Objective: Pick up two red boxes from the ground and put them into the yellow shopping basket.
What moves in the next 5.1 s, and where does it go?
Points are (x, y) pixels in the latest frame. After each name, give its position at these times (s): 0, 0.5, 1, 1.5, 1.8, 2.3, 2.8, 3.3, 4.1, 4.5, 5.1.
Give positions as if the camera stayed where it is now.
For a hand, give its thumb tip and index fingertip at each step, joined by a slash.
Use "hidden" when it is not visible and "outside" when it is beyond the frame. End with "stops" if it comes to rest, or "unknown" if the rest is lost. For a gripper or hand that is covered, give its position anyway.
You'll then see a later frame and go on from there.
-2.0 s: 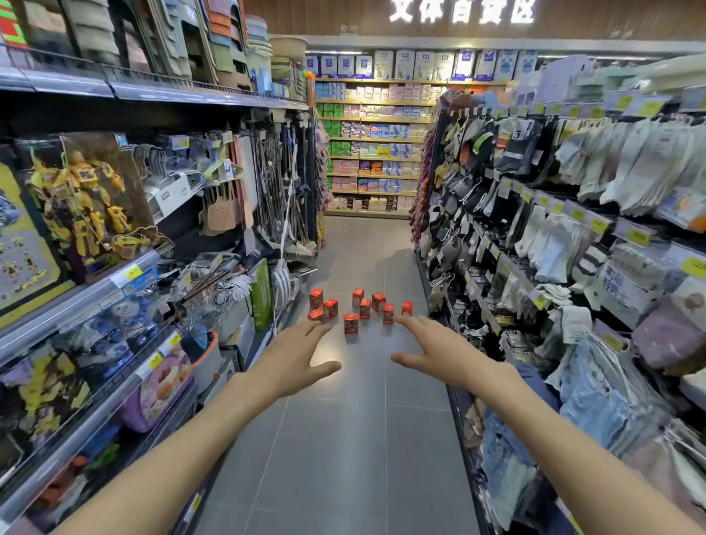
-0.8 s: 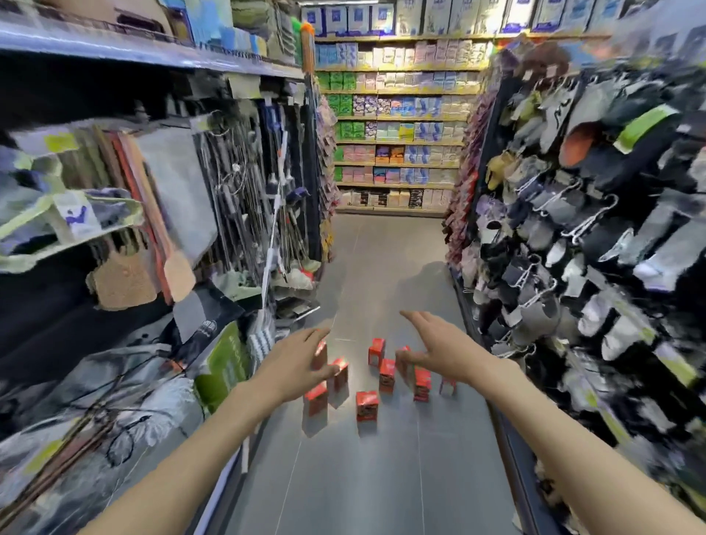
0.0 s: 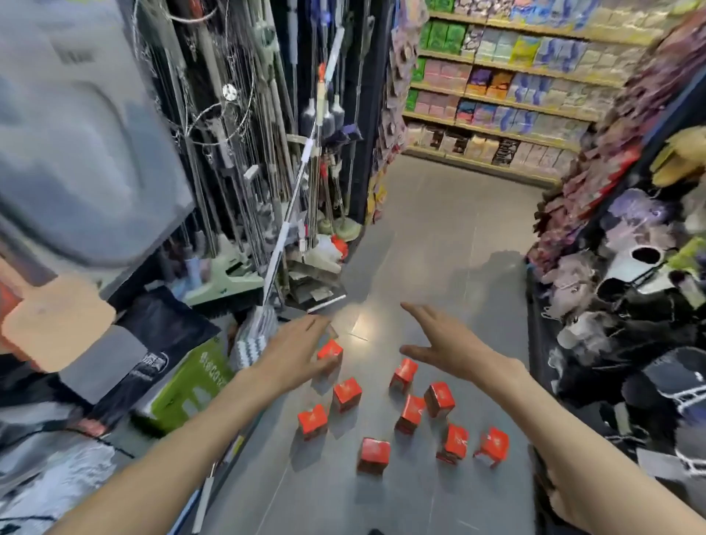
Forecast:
red box: (313, 422) (313, 422) (313, 422) (312, 415) (306, 424) (291, 375) (224, 324) outside hidden hidden hidden
red box: (347, 394) (347, 394) (347, 394) (347, 394) (345, 397) (330, 347) (286, 283) outside hidden hidden hidden
left hand: (336, 358)/(330, 322) (325, 357)/(315, 333) (317, 434)/(311, 406) (318, 419)/(309, 397) (313, 428)/(303, 407) (300, 377)/(285, 358) (244, 327)/(206, 306) unknown
right hand: (401, 346)/(404, 301) (359, 333)/(355, 309) (345, 394)/(340, 376) (339, 392)/(337, 374) (343, 402)/(338, 383) (327, 349)/(324, 329) (284, 289)/(273, 262) outside unknown

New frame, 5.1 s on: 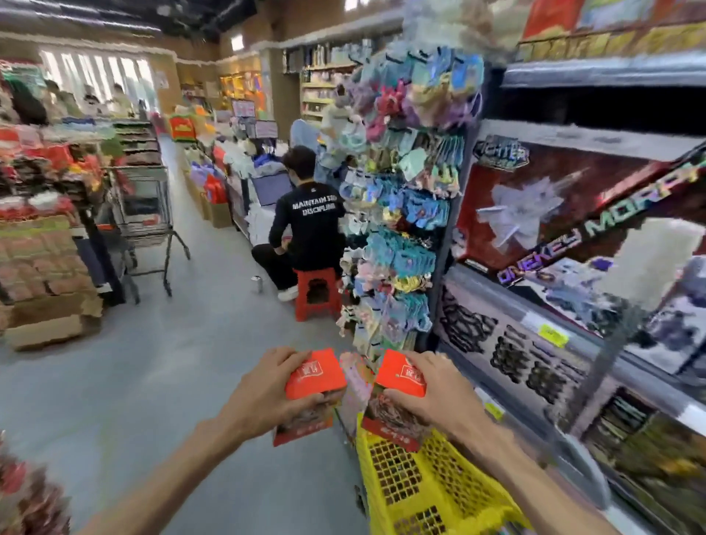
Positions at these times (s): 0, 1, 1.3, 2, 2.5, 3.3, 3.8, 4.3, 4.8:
red box: (310, 395) (411, 383) (411, 422) (409, 436) (409, 435) hidden hidden hidden hidden
red box: (398, 398) (442, 399) (432, 434) (424, 452) (420, 454) hidden hidden hidden hidden
left hand: (324, 395)/(310, 351) (406, 389)/(419, 380) (399, 428)/(421, 417) (395, 439)/(418, 428) (397, 439)/(419, 425) (456, 450)/(502, 447) outside unknown
right hand: (387, 390)/(401, 351) (430, 387)/(462, 403) (418, 424)/(447, 438) (411, 454)/(437, 450) (409, 456)/(434, 449) (472, 473)/(516, 495) unknown

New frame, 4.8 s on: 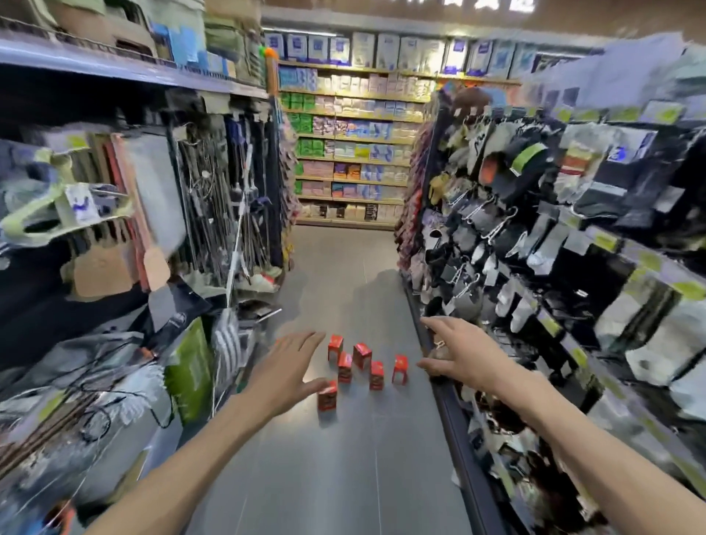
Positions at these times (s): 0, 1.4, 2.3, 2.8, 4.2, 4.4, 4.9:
red box: (328, 396) (328, 396) (325, 379) (313, 377) (267, 269) (279, 301) outside
red box: (344, 367) (344, 367) (344, 367) (344, 369) (265, 249) (264, 269) (284, 442)
left hand: (331, 379)/(323, 330) (320, 309)/(315, 297) (328, 375)/(322, 365) (319, 369)/(310, 366) (284, 253)/(256, 253) (291, 273)/(265, 280) (389, 456)/outside
right hand: (418, 362)/(424, 317) (335, 278)/(334, 271) (341, 349)/(334, 342) (349, 363)/(336, 360) (279, 244)/(255, 236) (280, 257)/(246, 255) (318, 405)/(251, 448)

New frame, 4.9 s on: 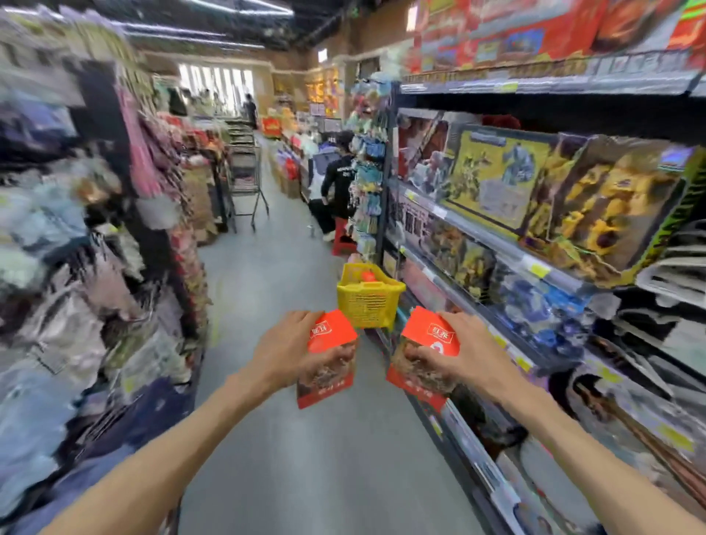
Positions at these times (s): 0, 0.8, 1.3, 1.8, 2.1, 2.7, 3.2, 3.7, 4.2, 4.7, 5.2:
red box: (328, 357) (258, 222) (284, 190) (337, 192) (358, 208) (359, 260) (358, 271) (356, 276) (357, 279) (357, 282) (352, 237)
red box: (425, 357) (300, 211) (313, 186) (357, 195) (370, 207) (375, 265) (378, 274) (376, 288) (376, 289) (375, 287) (366, 243)
left hand: (348, 350)/(324, 313) (267, 206)/(254, 195) (287, 181)/(286, 173) (338, 191)/(346, 188) (354, 211)/(366, 210) (352, 259)/(365, 260) (351, 269)/(365, 270) (349, 275)/(364, 275) (350, 277)/(364, 277) (348, 280)/(363, 279) (364, 242)/(377, 244)
right hand: (414, 350)/(431, 316) (293, 201)/(301, 195) (308, 178)/(320, 175) (354, 191)/(371, 191) (369, 207)/(387, 210) (366, 269)/(381, 273) (371, 282)/(386, 282) (370, 295)/(383, 293) (369, 297)/(384, 295) (369, 297)/(385, 293) (364, 251)/(378, 253)

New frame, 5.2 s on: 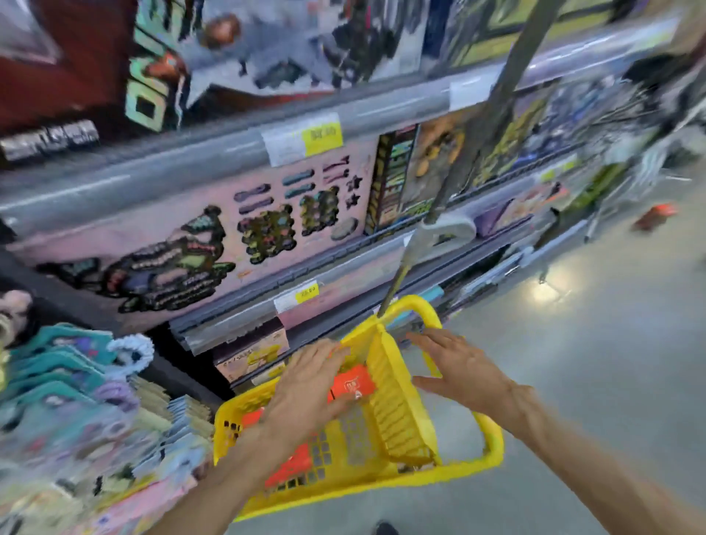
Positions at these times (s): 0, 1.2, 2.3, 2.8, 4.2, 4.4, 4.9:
red box: (655, 217) (655, 217) (655, 217) (655, 217) (693, 218) (689, 220) outside
left hand: (358, 392)/(349, 347) outside outside outside (705, 215)/(701, 207) (703, 216)/(697, 209) outside
right hand: (412, 379)/(410, 334) outside outside outside outside outside outside

